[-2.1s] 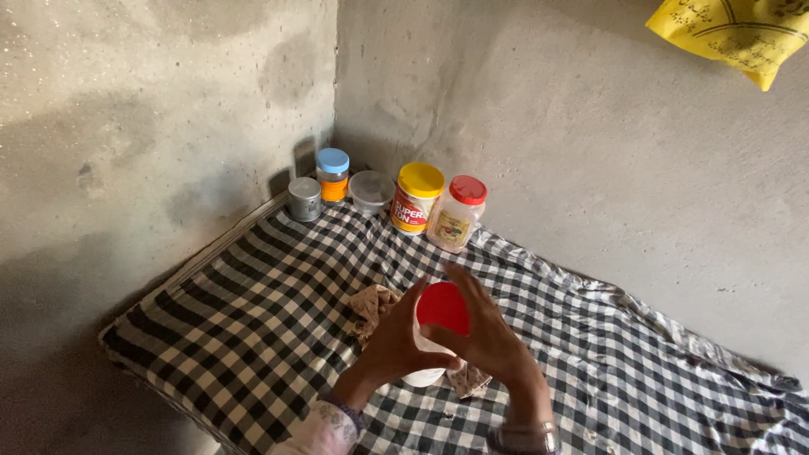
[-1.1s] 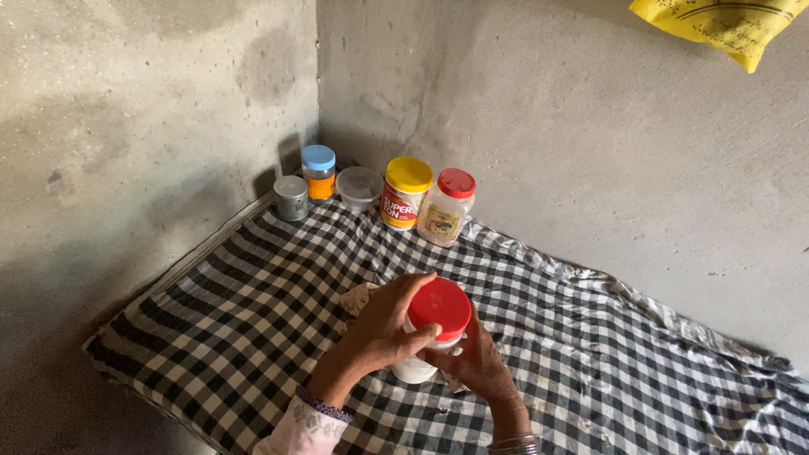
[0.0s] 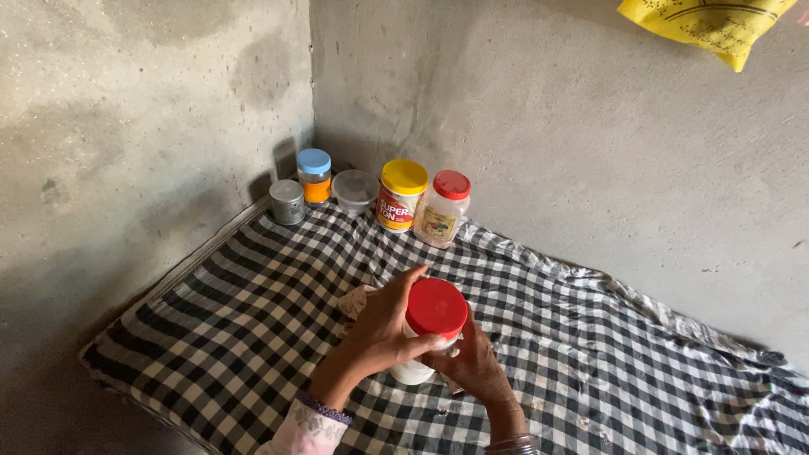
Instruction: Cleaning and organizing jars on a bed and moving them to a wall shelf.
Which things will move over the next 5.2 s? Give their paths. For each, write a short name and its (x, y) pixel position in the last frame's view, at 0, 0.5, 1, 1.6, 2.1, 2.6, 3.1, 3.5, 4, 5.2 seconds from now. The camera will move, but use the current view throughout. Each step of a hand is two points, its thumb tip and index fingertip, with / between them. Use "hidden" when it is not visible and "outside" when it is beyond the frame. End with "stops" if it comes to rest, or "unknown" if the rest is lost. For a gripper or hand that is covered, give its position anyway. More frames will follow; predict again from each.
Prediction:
red jar lid: (436, 307) (434, 306) (394, 276) (357, 266) (341, 267) (358, 285) (382, 292) (415, 309) (457, 331) (562, 329)
clear plastic jar with white powder: (418, 356) (417, 359) (427, 306) (440, 292) stops
beige wiping rag: (355, 303) (355, 303) (355, 303) (355, 303) (367, 324) (385, 298) (410, 294) (393, 297) (471, 292) (555, 372)
left hand: (449, 342)/(421, 268) (453, 335)/(420, 277) (396, 282)/(376, 261) (348, 270)/(343, 248) (300, 264)/(350, 250) (319, 266)/(362, 279) (403, 326)/(407, 285) (372, 275)/(390, 269) (456, 330)/(454, 303) (577, 340)/(569, 305)
right hand: (419, 354)/(445, 298) (410, 360)/(443, 302) (411, 322)/(451, 282) (355, 343)/(371, 301) (376, 333)/(367, 312) (403, 304)/(399, 286) (417, 302)/(413, 277) (390, 317)/(397, 286) (476, 319)/(491, 294) (596, 333)/(550, 316)

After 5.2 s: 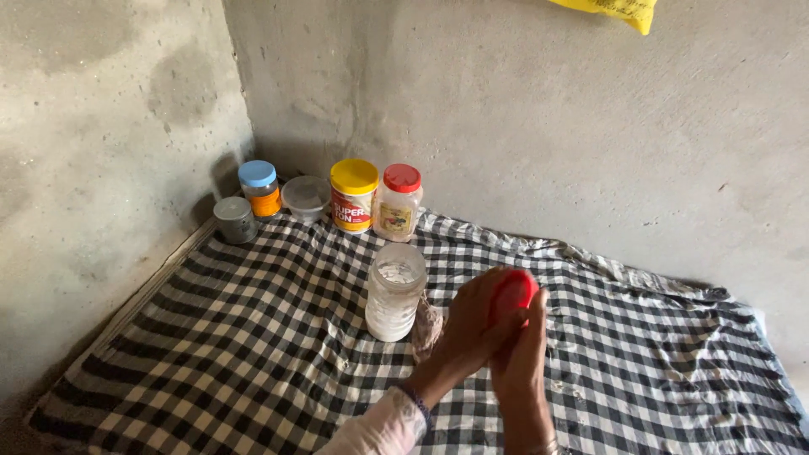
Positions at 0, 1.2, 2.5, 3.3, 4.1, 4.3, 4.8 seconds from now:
red jar lid: (511, 298) (491, 304) (480, 326) (464, 330) (472, 323) (464, 318) (456, 318)
beige wiping rag: (501, 341) (467, 297) (465, 307) (447, 298) (473, 393) (471, 377) (506, 323)
left hand: (523, 307)/(516, 274) (468, 301)/(473, 292) (464, 321)/(469, 307) (448, 306)/(450, 293) (476, 366)/(458, 298) (481, 349)/(454, 294) (457, 341)/(454, 315)
right hand: (545, 297)/(504, 287) (476, 323)/(505, 279) (478, 329)/(477, 299) (468, 342)/(465, 307) (486, 326)/(485, 302) (485, 337)/(482, 308) (516, 328)/(513, 311)

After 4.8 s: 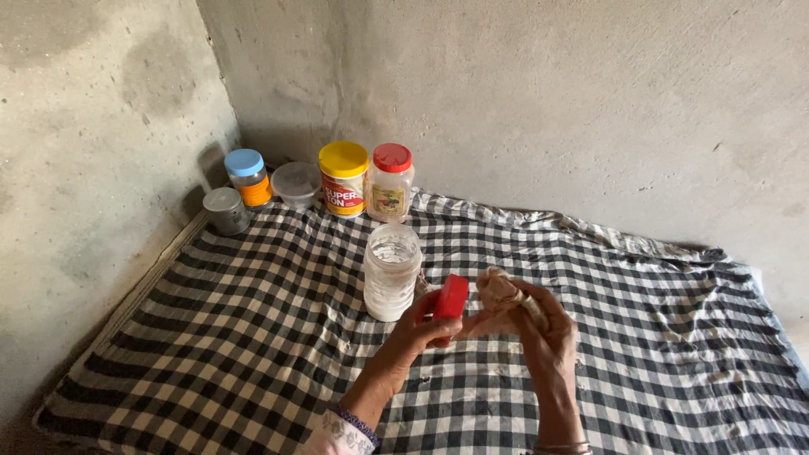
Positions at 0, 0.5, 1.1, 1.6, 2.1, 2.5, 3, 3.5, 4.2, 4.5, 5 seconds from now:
red jar lid: (451, 298) (467, 322) (457, 325) (444, 319) (445, 302) (439, 293) (422, 289) (426, 292) (414, 245) (394, 246) (389, 244)
beige wiping rag: (502, 301) (488, 303) (488, 315) (477, 324) (488, 302) (459, 305) (440, 326) (438, 347) (389, 361) stops
left hand: (452, 322)/(450, 296) (478, 365)/(464, 294) (473, 342)/(472, 300) (433, 319)/(448, 285) (448, 322)/(422, 279) (449, 323)/(435, 276) (410, 302)/(429, 287) (425, 308)/(423, 283) (406, 274)/(363, 220) (409, 275)/(353, 222) (410, 280)/(357, 224)
right hand: (512, 305)/(508, 288) (502, 303)/(487, 287) (490, 308)/(489, 294) (491, 316)/(479, 311) (493, 303)/(481, 289) (460, 316)/(459, 298) (452, 322)/(454, 300) (431, 328)/(449, 276) (409, 274)/(425, 222) (386, 274)/(406, 217) (385, 274)/(398, 217)

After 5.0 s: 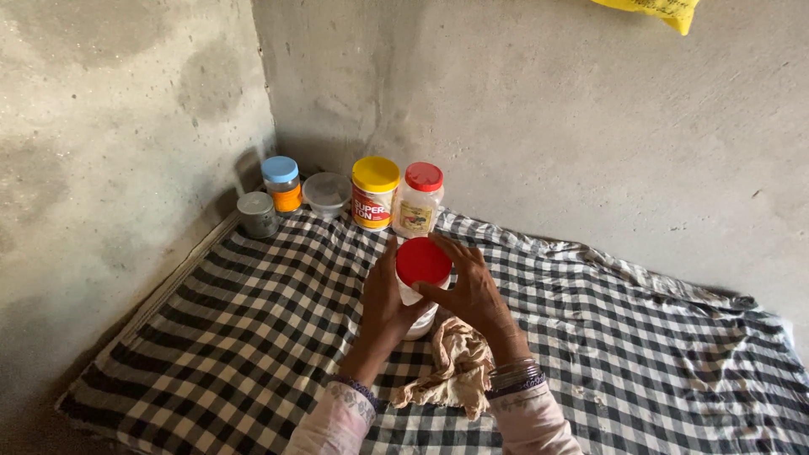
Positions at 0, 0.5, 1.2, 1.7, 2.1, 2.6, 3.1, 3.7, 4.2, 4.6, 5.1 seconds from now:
left hand: (441, 300)/(393, 240) (440, 298)/(394, 242) (442, 286)/(382, 232) (435, 282)/(377, 233) (443, 284)/(385, 235) (421, 281)/(384, 234) (437, 285)/(390, 238) (426, 307)/(388, 245) (444, 307)/(413, 250) (443, 303)/(402, 247) (440, 306)/(403, 250)
right hand: (417, 291)/(434, 236) (406, 293)/(449, 240) (406, 303)/(434, 261) (405, 304)/(437, 266) (403, 307)/(436, 262) (405, 304)/(438, 264) (404, 310)/(436, 262) (415, 310)/(440, 257) (419, 288)/(432, 233) (408, 288)/(442, 242) (403, 289)/(435, 237)

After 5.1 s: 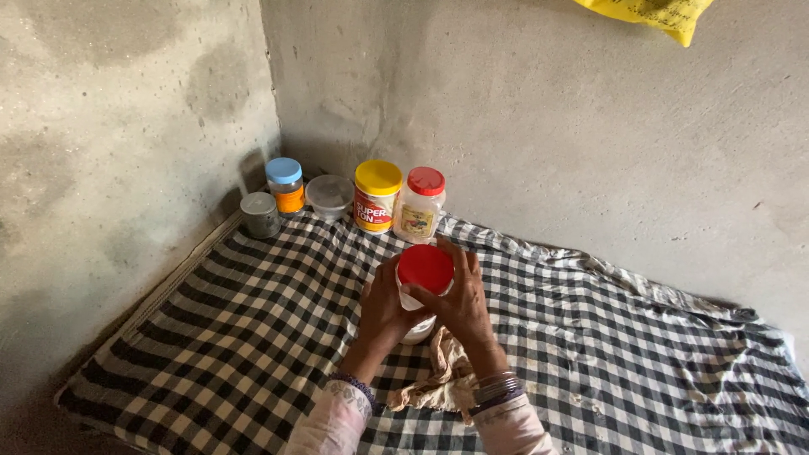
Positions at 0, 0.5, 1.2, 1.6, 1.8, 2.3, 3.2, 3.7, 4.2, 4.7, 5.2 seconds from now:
clear plastic jar with white powder: (417, 307) (414, 312) (416, 313) (414, 314) (415, 313) (413, 311) (415, 315) (411, 320) (402, 320) (403, 318) (409, 316)
left hand: (440, 310)/(404, 254) (429, 279)/(400, 245) (438, 295)/(405, 244) (441, 305)/(416, 254) (440, 307)/(414, 255) (440, 308)/(409, 255) (439, 292)/(403, 248) (445, 303)/(407, 252) (433, 302)/(409, 247) (429, 301)/(406, 250) (444, 298)/(402, 251)
right hand: (403, 292)/(437, 241) (405, 317)/(447, 254) (406, 311)/(437, 264) (434, 293)/(451, 243) (418, 298)/(437, 244) (403, 295)/(446, 252) (442, 299)/(462, 261) (404, 314)/(435, 268) (397, 317)/(430, 271) (395, 317)/(432, 269) (402, 310)/(435, 272)

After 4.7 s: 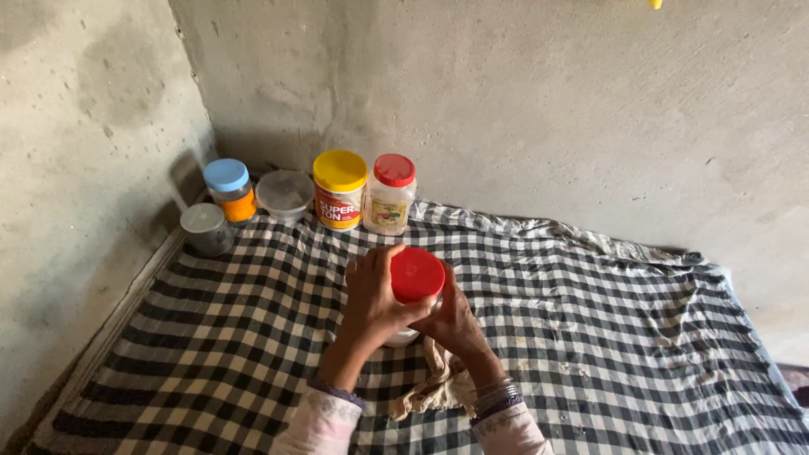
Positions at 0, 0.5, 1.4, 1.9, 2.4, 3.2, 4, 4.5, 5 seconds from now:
red jar lid: (416, 274) (417, 272) (416, 272) (418, 271) (417, 271) (417, 261) (429, 263) (375, 257) (358, 255)
clear plastic jar with white powder: (406, 318) (410, 314) (408, 313) (410, 312) (408, 312) (412, 328) (403, 328) (389, 308) (375, 298)
beige wiping rag: (435, 387) (435, 387) (435, 387) (435, 387) (442, 367) (436, 326) (405, 289) (415, 263) (401, 264)
left hand: (436, 300)/(399, 246) (447, 292)/(395, 248) (438, 313)/(404, 248) (438, 315)/(403, 250) (422, 299)/(393, 246) (439, 287)/(437, 262) (431, 283)/(402, 242) (394, 271)/(355, 234) (381, 270)/(340, 234)
right hand: (398, 318)/(428, 263) (403, 309)/(429, 264) (404, 303)/(428, 238) (406, 300)/(434, 240) (444, 339)/(444, 344) (444, 321)/(445, 290) (408, 294)/(402, 260) (416, 276)/(414, 252) (381, 285)/(388, 255)

